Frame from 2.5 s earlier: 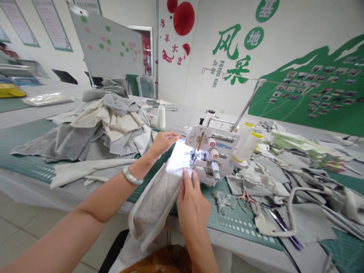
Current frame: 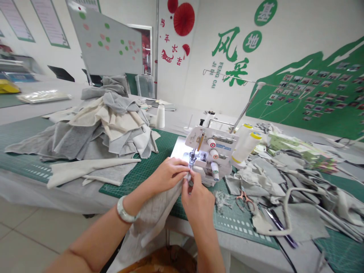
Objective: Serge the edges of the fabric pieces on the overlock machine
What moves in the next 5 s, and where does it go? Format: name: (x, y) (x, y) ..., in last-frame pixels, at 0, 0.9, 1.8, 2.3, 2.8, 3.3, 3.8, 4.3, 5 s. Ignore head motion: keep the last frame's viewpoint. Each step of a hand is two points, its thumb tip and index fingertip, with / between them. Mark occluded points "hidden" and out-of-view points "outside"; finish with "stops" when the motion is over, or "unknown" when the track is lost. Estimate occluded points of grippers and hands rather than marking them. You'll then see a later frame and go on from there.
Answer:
light grey fabric piece: (158, 206) (161, 204) (160, 201) (158, 203) (151, 187) (152, 209) (155, 210) stops
left hand: (186, 173)/(192, 172) (186, 172)/(192, 169) (183, 169)/(186, 168) (161, 176)/(156, 166) (140, 165)/(141, 160) (181, 181)/(189, 178) (180, 185)/(193, 182) (179, 181)/(191, 177) (180, 183)/(193, 179)
right hand: (187, 181)/(189, 173) (189, 183)/(189, 179) (183, 179)/(185, 180) (176, 182)/(186, 193) (182, 185)/(189, 188) (181, 188)/(186, 185) (179, 185)/(187, 184) (184, 187)/(179, 189) (185, 185)/(182, 190)

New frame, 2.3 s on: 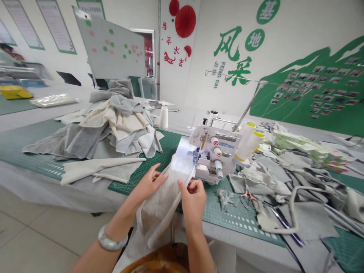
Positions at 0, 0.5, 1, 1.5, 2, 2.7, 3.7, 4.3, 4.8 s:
light grey fabric piece: (164, 199) (157, 183) (159, 204) (161, 205) stops
left hand: (166, 173)/(161, 164) (147, 163)/(147, 158) (186, 178)/(193, 175) (185, 181)/(197, 179) (183, 178)/(195, 174) stops
right hand: (181, 179)/(190, 189) (187, 182)/(193, 184) (185, 184)/(190, 182) (183, 182)/(191, 181) (188, 184)/(184, 186) (190, 181)/(187, 187) (189, 180)/(188, 181) (186, 181)/(186, 186) (182, 183)/(181, 185)

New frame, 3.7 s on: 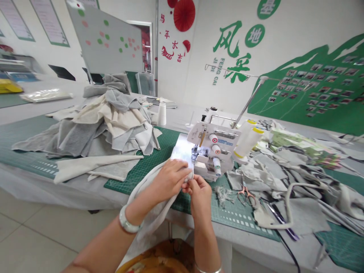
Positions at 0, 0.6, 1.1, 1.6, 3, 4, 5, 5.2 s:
light grey fabric piece: (160, 205) (161, 204) (161, 204) (164, 200) (152, 190) (154, 187) stops
right hand: (187, 178)/(186, 179) (185, 179)/(184, 184) (180, 182)/(179, 183) (186, 178)/(183, 185) (191, 175)/(186, 186) (185, 180)/(184, 182) (186, 176)/(184, 181) (185, 178)/(184, 184)

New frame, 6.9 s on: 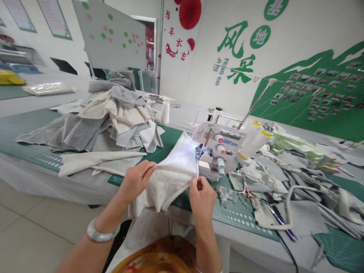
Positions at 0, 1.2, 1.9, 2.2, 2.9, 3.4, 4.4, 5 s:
light grey fabric piece: (169, 176) (156, 175) (157, 173) (157, 173) (158, 172) (160, 171) (164, 166) (168, 176)
left hand: (155, 168)/(157, 168) (192, 175)/(199, 172) (190, 176)/(199, 171) (188, 176)/(199, 171) (187, 175)/(199, 170) (188, 175)/(199, 169) (181, 180)/(188, 177) (184, 212)/(189, 211)
right hand: (194, 177)/(192, 186) (194, 181)/(193, 176) (193, 177)/(191, 177) (192, 178)/(189, 177) (191, 177)/(189, 175) (192, 176)/(189, 176) (192, 174)/(192, 174) (194, 173)/(198, 175)

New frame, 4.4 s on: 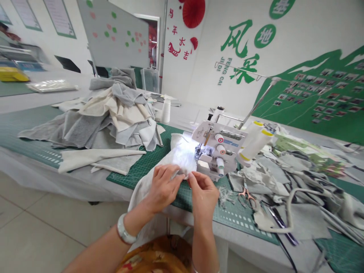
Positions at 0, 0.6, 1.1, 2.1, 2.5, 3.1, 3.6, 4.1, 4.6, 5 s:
light grey fabric piece: (162, 165) (166, 174) (169, 166) (160, 166) (161, 164) (160, 164) (161, 163) (162, 161) stops
left hand: (180, 179)/(186, 176) (181, 212)/(186, 210) (142, 168)/(144, 164) (191, 178)/(196, 176) (190, 175)/(195, 174) (190, 176)/(195, 174) (189, 176)/(196, 173) (188, 175)/(196, 169) (189, 174)/(194, 167) (190, 173)/(194, 170)
right hand: (190, 173)/(191, 173) (193, 173)/(197, 175) (198, 174)/(197, 173) (195, 177)/(194, 171) (195, 177)/(193, 171) (193, 176)/(193, 171) (192, 175)/(195, 169) (193, 175)/(195, 167) (193, 176)/(192, 167) (195, 175)/(191, 170)

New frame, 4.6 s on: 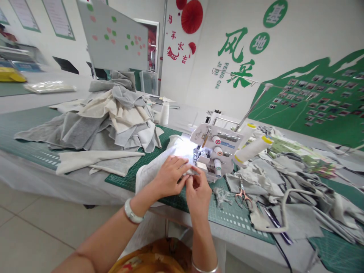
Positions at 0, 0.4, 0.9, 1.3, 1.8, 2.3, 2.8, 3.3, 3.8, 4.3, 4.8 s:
light grey fabric piece: (161, 162) (161, 161) (162, 159) (163, 158) (162, 157) (167, 155) (175, 179) (171, 183) (171, 178) (171, 178) (171, 183)
left hand: (187, 175)/(193, 168) (189, 174)/(193, 171) (187, 174)/(193, 166) (186, 173)/(192, 164) (182, 173)/(191, 164) (137, 178)/(147, 172) (180, 216)/(183, 214) (182, 155)/(187, 153) unknown
right hand: (191, 176)/(191, 168) (193, 176)/(190, 171) (190, 177)/(190, 170) (190, 179)/(192, 166) (184, 182)/(189, 167) (183, 184)/(186, 174) (177, 191)/(174, 189) (175, 188)/(175, 188) (174, 186)/(170, 189) (173, 188)/(170, 191) (174, 191)/(169, 190)

